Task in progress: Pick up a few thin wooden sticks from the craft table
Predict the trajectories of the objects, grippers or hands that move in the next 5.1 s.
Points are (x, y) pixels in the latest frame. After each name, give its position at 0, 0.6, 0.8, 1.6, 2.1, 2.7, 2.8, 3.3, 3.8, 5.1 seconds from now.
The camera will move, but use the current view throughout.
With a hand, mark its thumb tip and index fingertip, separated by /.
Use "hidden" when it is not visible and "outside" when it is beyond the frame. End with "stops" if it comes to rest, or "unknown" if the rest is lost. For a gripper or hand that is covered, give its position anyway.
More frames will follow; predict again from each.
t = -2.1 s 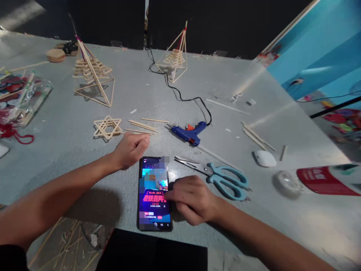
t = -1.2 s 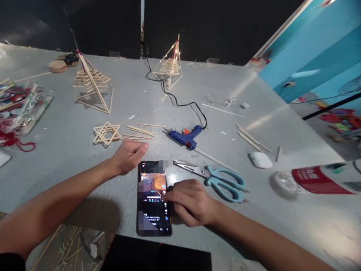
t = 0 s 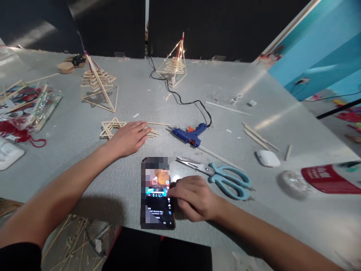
bunch of thin wooden sticks: (149, 131) (152, 130) (152, 132) (154, 147) (156, 151) (160, 151) (160, 152) (159, 151) stops
left hand: (147, 138)/(152, 128) (149, 136)/(154, 130) (151, 136)/(151, 132) (149, 149)/(150, 149) (149, 151)/(152, 151) (151, 151)/(155, 151) (151, 151)/(154, 151) (151, 151)/(153, 151) (150, 150)/(154, 149) (148, 148)/(155, 145)
right hand: (179, 195)/(169, 199) (179, 195)/(169, 198) (179, 195)/(168, 200) (187, 186)/(175, 191) stops

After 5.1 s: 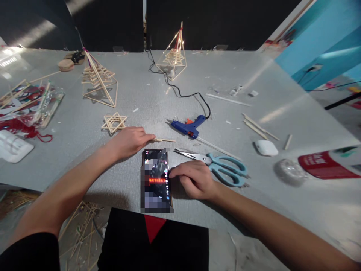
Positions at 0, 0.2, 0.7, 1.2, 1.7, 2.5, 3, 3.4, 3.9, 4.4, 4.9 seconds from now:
right hand: (182, 175)/(170, 179) (183, 175)/(170, 179) (186, 171)/(174, 177) (186, 168)/(175, 174) stops

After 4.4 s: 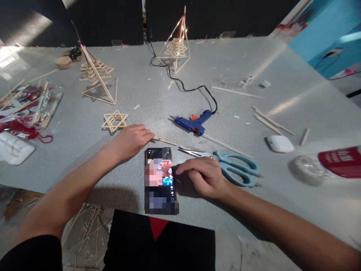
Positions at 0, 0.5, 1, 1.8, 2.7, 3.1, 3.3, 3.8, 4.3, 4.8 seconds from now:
bunch of thin wooden sticks: (158, 139) (159, 139) (155, 137) (142, 116) (134, 116) (134, 123) (133, 125) (128, 134) (127, 125) (128, 129)
left hand: (148, 140)/(152, 138) (149, 142)/(151, 141) (145, 139)/(150, 139) (146, 121)/(146, 113) (136, 110)/(136, 107) (135, 113)/(136, 107) (124, 104)/(136, 108) (125, 103)/(133, 107) (128, 110)/(137, 117) (131, 114)/(128, 134)
right hand: (190, 168)/(179, 175) (190, 168)/(178, 175) (188, 168)/(176, 174) (155, 102)/(153, 107) (149, 142)/(147, 143) (153, 137)/(153, 134) (142, 130)/(145, 128) (131, 134)/(132, 134) (168, 152)/(167, 154) (175, 166)/(170, 166)

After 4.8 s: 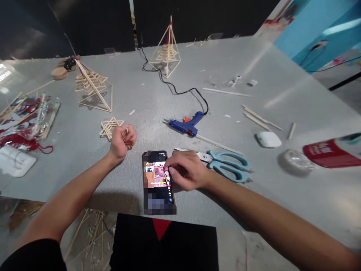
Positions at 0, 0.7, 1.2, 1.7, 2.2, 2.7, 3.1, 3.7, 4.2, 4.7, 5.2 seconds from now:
bunch of thin wooden sticks: (125, 137) (125, 135) (126, 135) (128, 137) (130, 138) (133, 139) (133, 139) (131, 137) (132, 137) (129, 137) (133, 139)
left hand: (127, 123)/(125, 141) (126, 123)/(123, 141) (128, 126)/(127, 140) (130, 129)/(133, 141) (136, 132)/(134, 142) (137, 133)/(136, 145) (136, 132)/(136, 145) (132, 128)/(135, 145) (135, 132)/(136, 144) (128, 129)/(135, 142) (135, 131)/(138, 145)
right hand: (171, 169)/(166, 170) (170, 173)/(161, 166) (168, 182)/(150, 162) (181, 168)/(173, 174) (180, 173)/(173, 179) (180, 173)/(172, 178) (179, 172)/(172, 178) (178, 170)/(171, 176) (178, 165)/(164, 164) (177, 167)/(164, 166) (178, 167)/(164, 167)

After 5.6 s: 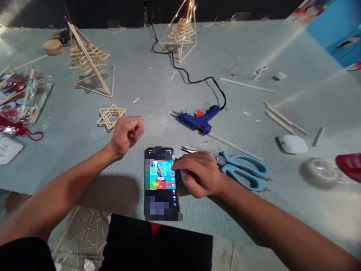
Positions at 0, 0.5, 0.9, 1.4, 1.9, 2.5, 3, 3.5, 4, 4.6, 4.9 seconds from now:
right hand: (184, 172)/(173, 173) (175, 182)/(167, 171) (175, 183)/(165, 168) stops

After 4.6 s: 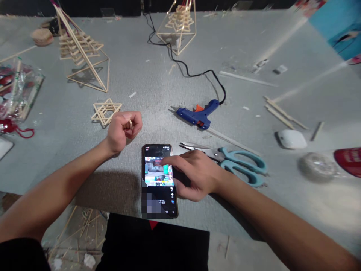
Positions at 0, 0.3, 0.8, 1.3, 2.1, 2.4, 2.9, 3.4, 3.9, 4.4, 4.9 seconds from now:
left hand: (135, 118)/(133, 134) (130, 112)/(133, 134) (128, 111)/(133, 134) (128, 111)/(132, 134) (127, 112)/(133, 134) (127, 111)/(132, 134) (128, 112)/(133, 134) (132, 114)/(133, 134) (130, 111)/(133, 135) (137, 114)/(134, 135) (136, 111)/(135, 134)

